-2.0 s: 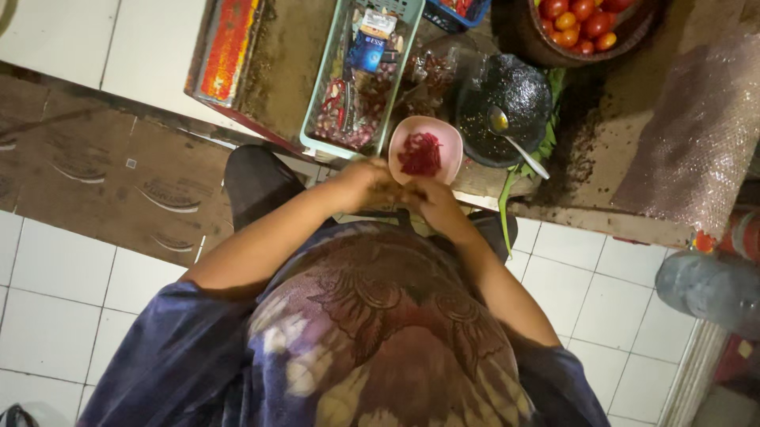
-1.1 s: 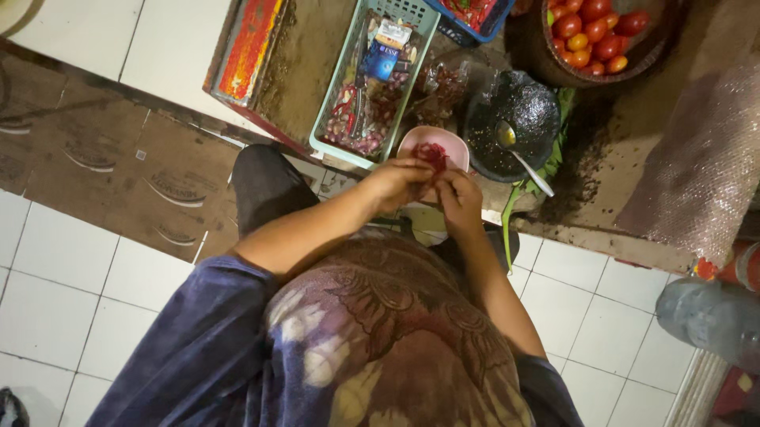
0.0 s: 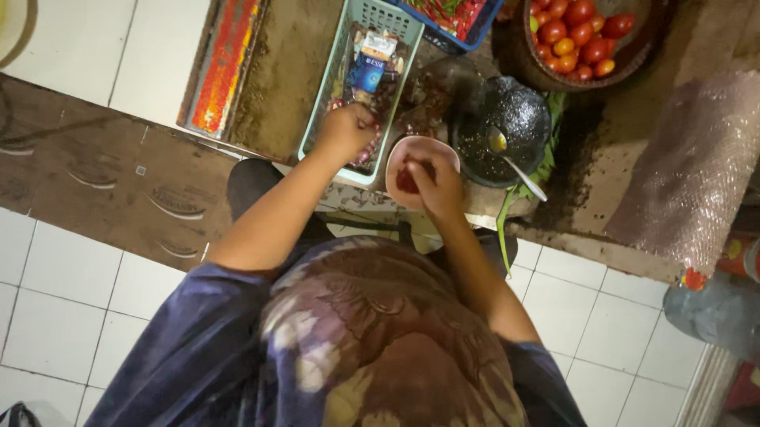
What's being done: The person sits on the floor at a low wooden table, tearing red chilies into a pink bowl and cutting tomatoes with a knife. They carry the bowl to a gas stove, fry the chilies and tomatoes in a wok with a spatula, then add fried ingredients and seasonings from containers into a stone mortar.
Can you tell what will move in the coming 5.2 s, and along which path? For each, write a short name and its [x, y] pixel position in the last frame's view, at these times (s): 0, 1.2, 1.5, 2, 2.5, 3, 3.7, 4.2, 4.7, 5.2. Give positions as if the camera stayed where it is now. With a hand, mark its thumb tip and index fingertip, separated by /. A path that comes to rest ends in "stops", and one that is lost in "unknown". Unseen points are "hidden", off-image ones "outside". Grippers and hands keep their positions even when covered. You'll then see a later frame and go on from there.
left hand: [376, 130]/[371, 124] [438, 158]/[439, 160] [389, 109]/[387, 107] [391, 92]/[387, 90] [405, 132]/[415, 128] [426, 180]/[431, 163] [351, 109]/[351, 110] [354, 97]/[350, 91] [389, 168]/[395, 162] [411, 144]/[412, 139]
right hand: [412, 164]/[417, 155] [450, 181]/[454, 178] [418, 234]/[418, 212] [429, 163]/[436, 149] [431, 133]/[426, 127] [434, 179]/[429, 186] [432, 182]/[427, 149] [412, 161]/[409, 146] [406, 170]/[405, 168] [414, 164]/[412, 161]

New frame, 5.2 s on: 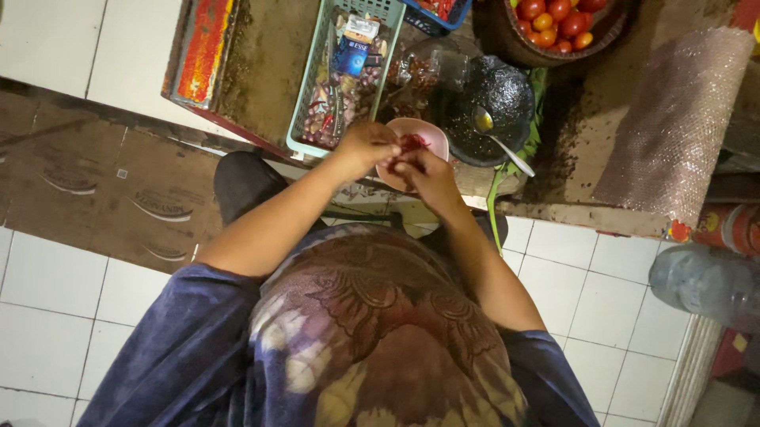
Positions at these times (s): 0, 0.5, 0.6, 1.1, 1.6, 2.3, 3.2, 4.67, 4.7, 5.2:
kitchen knife: [336, 93] [336, 93] [336, 89] [336, 72] [335, 59] [373, 75] [421, 144] [405, 135] [405, 133] [441, 158]
red chili: hidden hidden hidden hidden [321, 197] [327, 145] [404, 141] hidden hidden hidden
left hand: [399, 148]/[399, 142] [394, 149]/[400, 147] [359, 120]/[360, 118] [335, 115]/[336, 115] [326, 199]/[319, 195] [321, 157]/[318, 155] [409, 168]/[405, 163] [399, 160]/[396, 154] [402, 162]/[398, 157] [409, 166]/[419, 140]
right hand: [404, 166]/[402, 164] [435, 160]/[431, 157] [427, 166]/[428, 161] [389, 180]/[393, 177] [338, 92]/[338, 66] [368, 81]/[367, 74] [429, 135]/[409, 145] [412, 144]/[399, 138] [413, 145]/[401, 140] [423, 162]/[422, 169]

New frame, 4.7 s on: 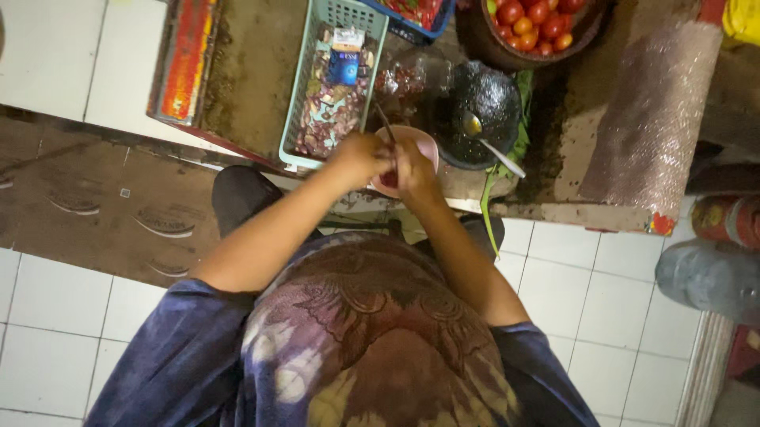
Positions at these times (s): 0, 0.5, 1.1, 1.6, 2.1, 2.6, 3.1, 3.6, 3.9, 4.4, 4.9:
pink bowl: [404, 160] [404, 160] [414, 172] outside [396, 20] [401, 165] [393, 157] stops
kitchen knife: [389, 134] [428, 158] [469, 164] outside outside [450, 92] [436, 192] [326, 136] [321, 120] [312, 94] [312, 94]
left hand: [392, 165]/[388, 160] [399, 168]/[407, 142] [402, 187]/[407, 201] [301, 92]/[290, 84] [299, 106]/[295, 88] [392, 145]/[394, 129] outside outside [413, 42]/[416, 36] [397, 84]/[400, 79] [390, 118]/[391, 116]
right hand: [401, 147]/[390, 143] [413, 164]/[412, 171] [450, 175]/[457, 170] outside unknown

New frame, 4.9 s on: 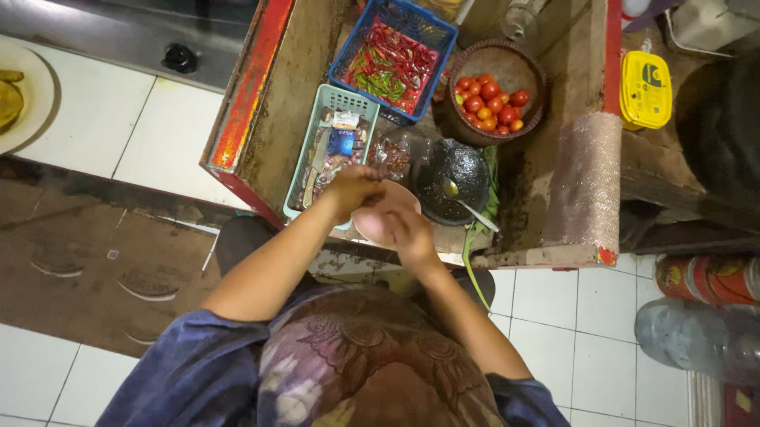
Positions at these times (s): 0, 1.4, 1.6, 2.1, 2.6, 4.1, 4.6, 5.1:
handful of red chilies: hidden hidden hidden [400, 193] hidden [409, 238] [429, 283] [411, 260]
left hand: [381, 186]/[382, 184] [388, 84]/[380, 81] [393, 103]/[398, 102] [396, 172]/[401, 172] [394, 185]/[397, 186] [365, 203]/[368, 195] [367, 86]/[364, 85] [378, 53]/[374, 50]
right hand: [394, 213]/[389, 215] [422, 257]/[416, 266] [433, 202]/[423, 207] [399, 201]/[397, 201] [396, 234]/[388, 235] [419, 231]/[415, 241] [438, 267]/[431, 277] [412, 243]/[407, 249]

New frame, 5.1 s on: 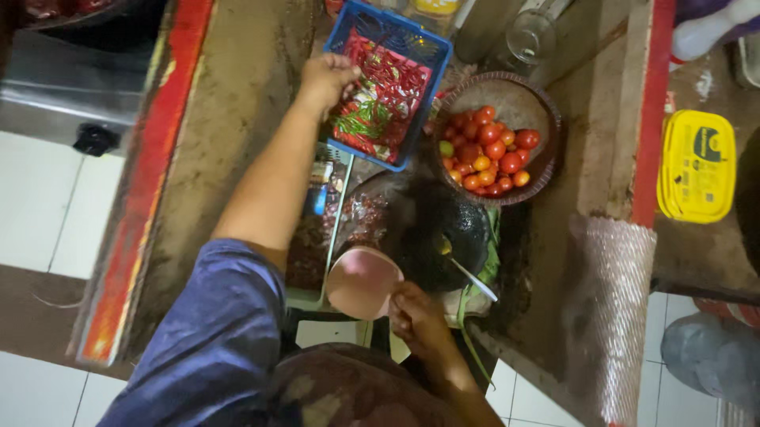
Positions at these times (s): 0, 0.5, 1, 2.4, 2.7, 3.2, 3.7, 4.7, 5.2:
handful of red chilies: [401, 312] hidden hidden hidden hidden [411, 310] [424, 271] hidden hidden
left hand: [362, 66]/[358, 62] [390, 192]/[384, 183] [356, 234]/[360, 222] [376, 280]/[378, 274] [392, 317]/[405, 308] [367, 106]/[366, 105] [367, 109]/[364, 105] [379, 230]/[383, 221] [367, 222]/[368, 222]
right hand: [403, 293]/[398, 298] [398, 219]/[391, 223] [354, 322]/[343, 309] [394, 258]/[385, 277] [405, 260]/[395, 264] [415, 294]/[408, 296] [433, 248]/[420, 257] [391, 278]/[379, 278] [380, 269]/[376, 268]

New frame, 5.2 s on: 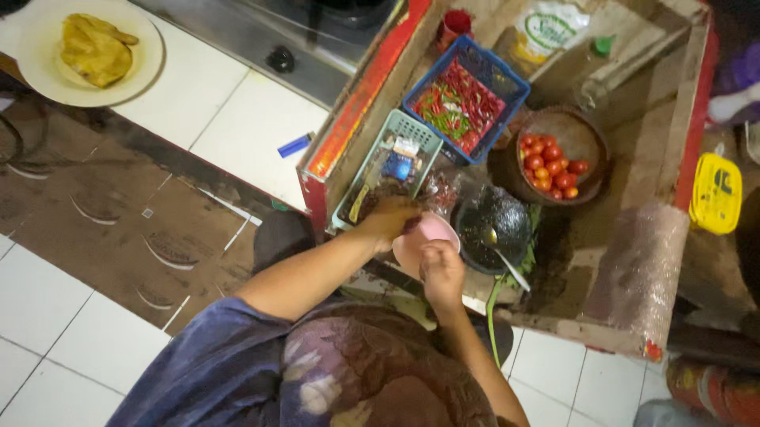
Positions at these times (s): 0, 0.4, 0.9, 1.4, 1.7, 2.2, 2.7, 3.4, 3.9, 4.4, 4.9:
kitchen knife: [369, 181] [369, 181] [369, 181] [369, 181] [369, 181] [377, 181] [490, 247] [516, 291] [498, 282] [501, 293] [528, 251]
round brown basket of tomatoes: [558, 157] [558, 157] [558, 157] [558, 157] [558, 157] [558, 157] [558, 157] [548, 168] [528, 160] [535, 162] [535, 162]
handful of red chilies: hidden [425, 259] outside hidden hidden hidden hidden hidden hidden hidden hidden
left hand: [423, 212]/[424, 212] [431, 230]/[432, 235] [364, 297]/[361, 289] [352, 284]/[351, 279] [365, 224]/[368, 211] [353, 217]/[349, 197] [428, 281]/[424, 277] [485, 188]/[480, 157] [469, 185]/[457, 167] [522, 137]/[535, 124] [475, 208]/[489, 189]
right hand: [435, 247]/[431, 246] [436, 236]/[427, 253] outside [507, 48]/[490, 45] [455, 221]/[443, 224] [413, 260]/[405, 261] [455, 257]/[442, 254] [464, 312]/[449, 315] [452, 303]/[442, 304] [455, 318]/[446, 316] [483, 280]/[472, 260]

